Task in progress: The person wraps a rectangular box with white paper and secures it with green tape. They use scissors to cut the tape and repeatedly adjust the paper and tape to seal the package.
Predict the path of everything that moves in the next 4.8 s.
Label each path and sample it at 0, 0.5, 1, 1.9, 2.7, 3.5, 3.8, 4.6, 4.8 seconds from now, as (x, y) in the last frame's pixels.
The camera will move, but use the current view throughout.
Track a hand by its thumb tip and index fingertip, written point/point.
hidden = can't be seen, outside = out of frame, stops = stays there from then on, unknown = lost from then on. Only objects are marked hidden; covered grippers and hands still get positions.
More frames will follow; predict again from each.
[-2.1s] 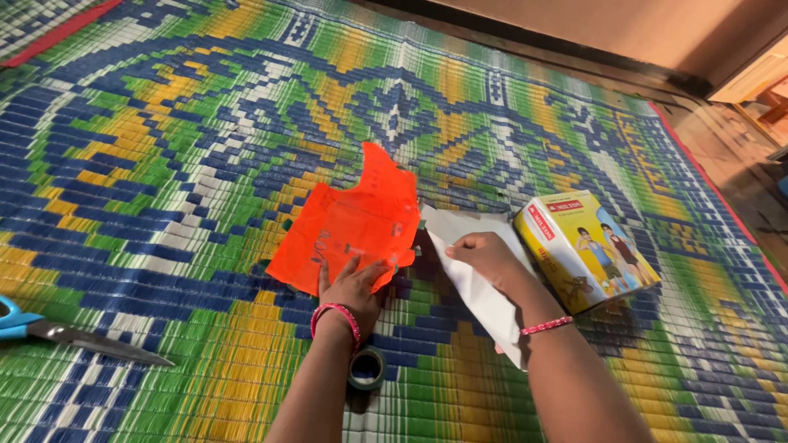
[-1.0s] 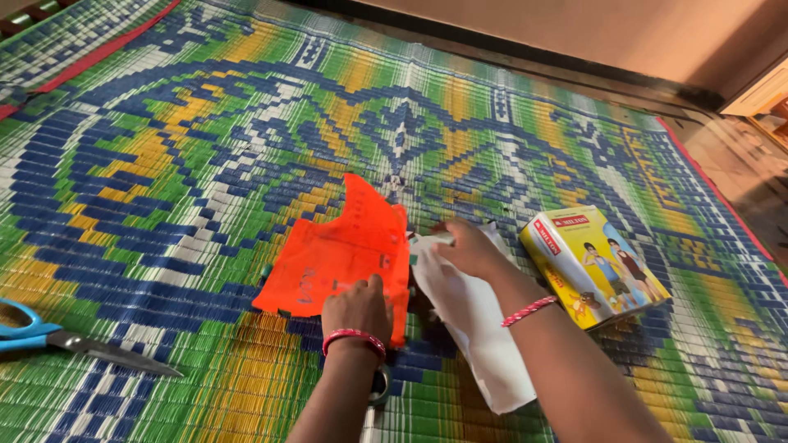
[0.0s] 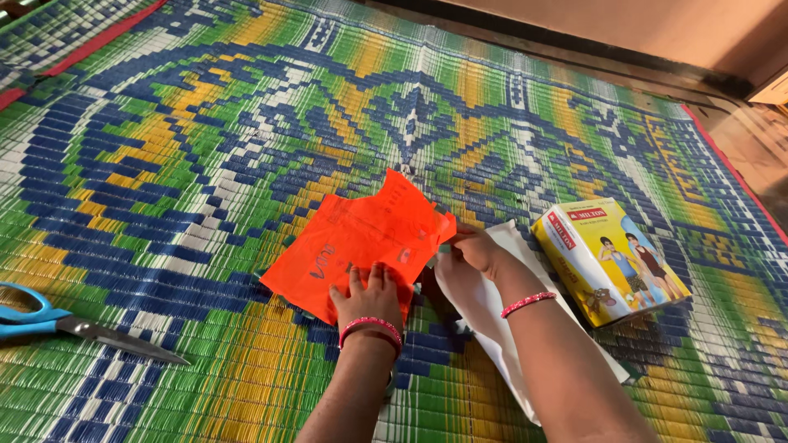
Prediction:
orange plastic sheet: (362, 246) (337, 268) (337, 269) (333, 269) (337, 269) (346, 261) stops
white paper sheet: (505, 317) (509, 320) (530, 317) stops
left hand: (388, 300)/(381, 265) (435, 295)/(431, 262) (413, 292)/(412, 256) (413, 298)/(409, 255) (410, 295)/(405, 255) (410, 295)/(406, 255) (419, 305)/(423, 258) stops
right hand: (444, 239)/(436, 237) (435, 254)/(435, 241) (437, 263)/(434, 243) (430, 268)/(431, 263) (432, 265)/(436, 260) (452, 261)/(461, 256) (437, 273)/(440, 266) (455, 251)/(459, 252) (456, 251)/(461, 253)

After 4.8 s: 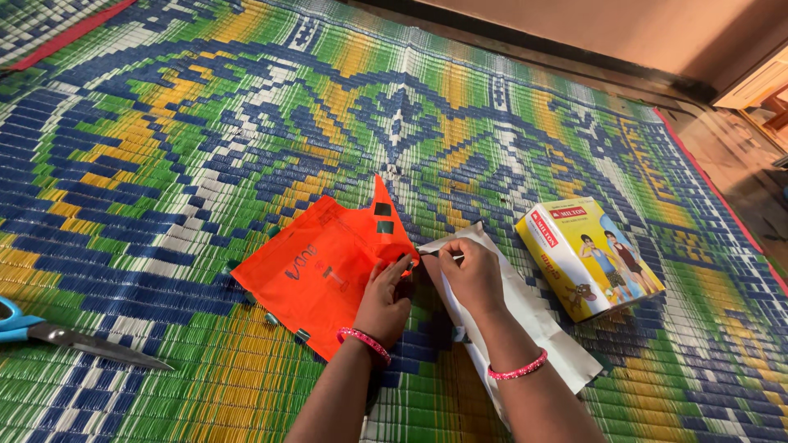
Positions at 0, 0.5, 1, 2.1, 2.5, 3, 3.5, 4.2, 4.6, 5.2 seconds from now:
orange plastic sheet: (325, 265) (325, 262) (326, 263) (273, 289) stops
white paper sheet: (511, 314) (512, 315) (516, 317) (492, 318) (480, 320) (479, 316) (492, 318) (496, 311) stops
left hand: (401, 300)/(411, 255) (402, 300)/(412, 258) (403, 301)/(413, 262) (431, 323)/(423, 291) (445, 378)/(428, 304) (431, 341)/(428, 299) (451, 384)/(423, 300) (449, 369)/(425, 295) (451, 366)/(425, 295) (454, 365)/(427, 294)
right hand: (441, 250)/(445, 252) (447, 250)/(451, 250) (453, 252)/(457, 251) (432, 335)/(444, 288) (458, 322)/(465, 283) (467, 331)/(477, 288) (554, 270)/(582, 244) (622, 286)/(647, 295) (618, 285)/(634, 286) (663, 280)/(668, 282)

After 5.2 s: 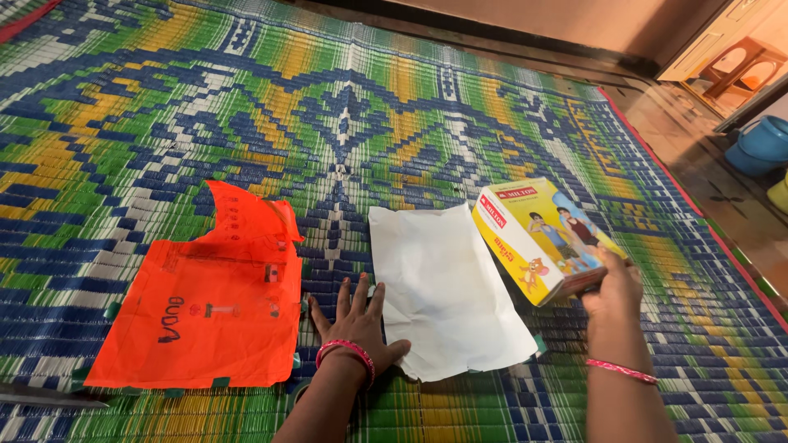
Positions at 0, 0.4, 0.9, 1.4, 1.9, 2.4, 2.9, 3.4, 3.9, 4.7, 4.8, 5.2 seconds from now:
white paper sheet: (443, 292) (440, 291) (435, 293) (435, 287) (441, 298) (430, 281) (428, 264) (428, 267) (426, 268) (423, 265) stops
yellow Milton box: (548, 240) (522, 219) (453, 274) (447, 281) (448, 281) (455, 282) (441, 255) (446, 255) (447, 256) (444, 250) stops
left hand: (406, 351)/(378, 285) (405, 349)/(376, 285) (404, 347)/(373, 283) (408, 333)/(385, 293) (421, 341)/(391, 288) (411, 382)/(395, 285) (389, 345)/(387, 268) (395, 338)/(392, 326) (393, 320)/(384, 318) (396, 315)/(389, 308) (397, 324)/(396, 306) (401, 315)/(402, 314)
right hand: (603, 248)/(610, 250) (602, 230)/(594, 222) (511, 283)/(517, 276) (508, 330)/(504, 288) (517, 311)/(503, 289) (508, 325)/(501, 283) (506, 304)/(497, 270) (490, 322)/(493, 273) (481, 346)/(495, 296) (471, 327)/(481, 328) (469, 328)/(477, 325) (464, 319)/(475, 317)

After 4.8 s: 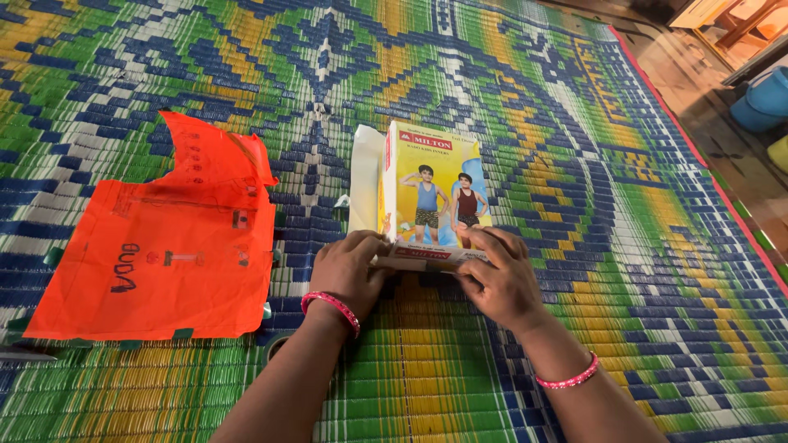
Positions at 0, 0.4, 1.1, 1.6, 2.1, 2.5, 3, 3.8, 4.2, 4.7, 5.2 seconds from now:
left hand: (385, 271)/(384, 253) (388, 262)/(389, 260) (396, 257)/(392, 254) (395, 258)/(393, 256) (394, 256)/(395, 255) (388, 264)/(402, 255) (405, 265)/(406, 245) (397, 255)/(401, 247) (405, 257)/(402, 250) stops
right hand: (459, 276)/(467, 273) (454, 266)/(466, 264) (455, 265)/(466, 263) (453, 264)/(466, 265) (455, 256)/(462, 258) (459, 257)/(456, 256) (457, 255)/(457, 254) (475, 280)/(477, 246) (482, 267)/(485, 250) (483, 268)/(484, 250) (493, 260)/(501, 239)

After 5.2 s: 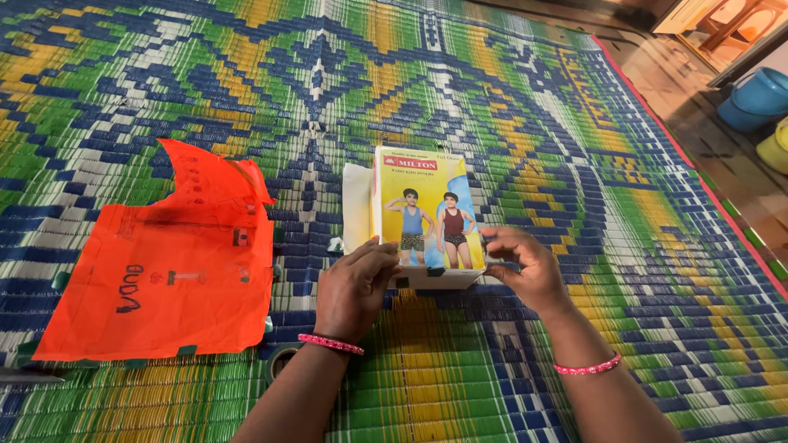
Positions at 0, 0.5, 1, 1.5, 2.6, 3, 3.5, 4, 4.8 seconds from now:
left hand: (396, 265)/(392, 260) (392, 265)/(389, 262) (394, 265)/(393, 260) (394, 268)/(392, 263) (386, 265)/(378, 224) (393, 271)/(391, 238) (392, 273)/(392, 248) stops
right hand: (488, 269)/(494, 248) (487, 273)/(487, 249) (479, 268)/(485, 245) (475, 269)/(478, 251) (477, 270)/(478, 240) (479, 272)/(482, 240) (480, 275)/(483, 245) (490, 277)/(485, 239) (496, 259)/(503, 244)

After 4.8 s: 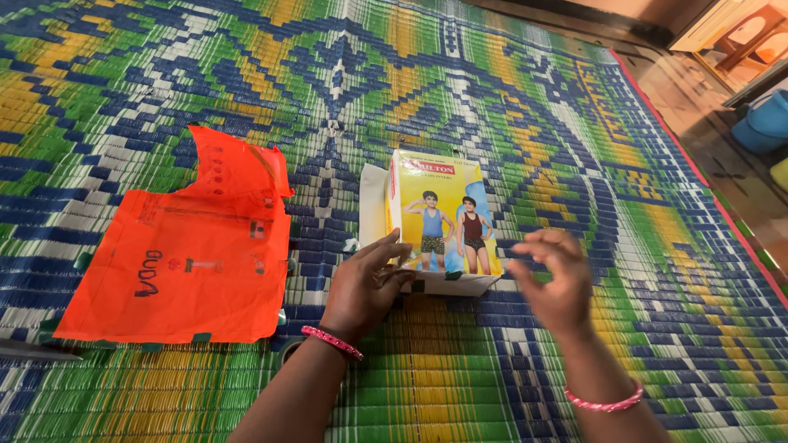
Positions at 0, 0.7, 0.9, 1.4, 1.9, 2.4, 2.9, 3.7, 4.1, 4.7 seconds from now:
right hand: (509, 264)/(517, 249) (423, 287)/(420, 284) (426, 285)/(430, 288) (436, 307)/(435, 304) (453, 298)/(460, 298) (433, 277)/(443, 270) (430, 278)/(436, 277) (433, 283)/(445, 285) (435, 277)/(436, 268) (436, 276)/(432, 263)

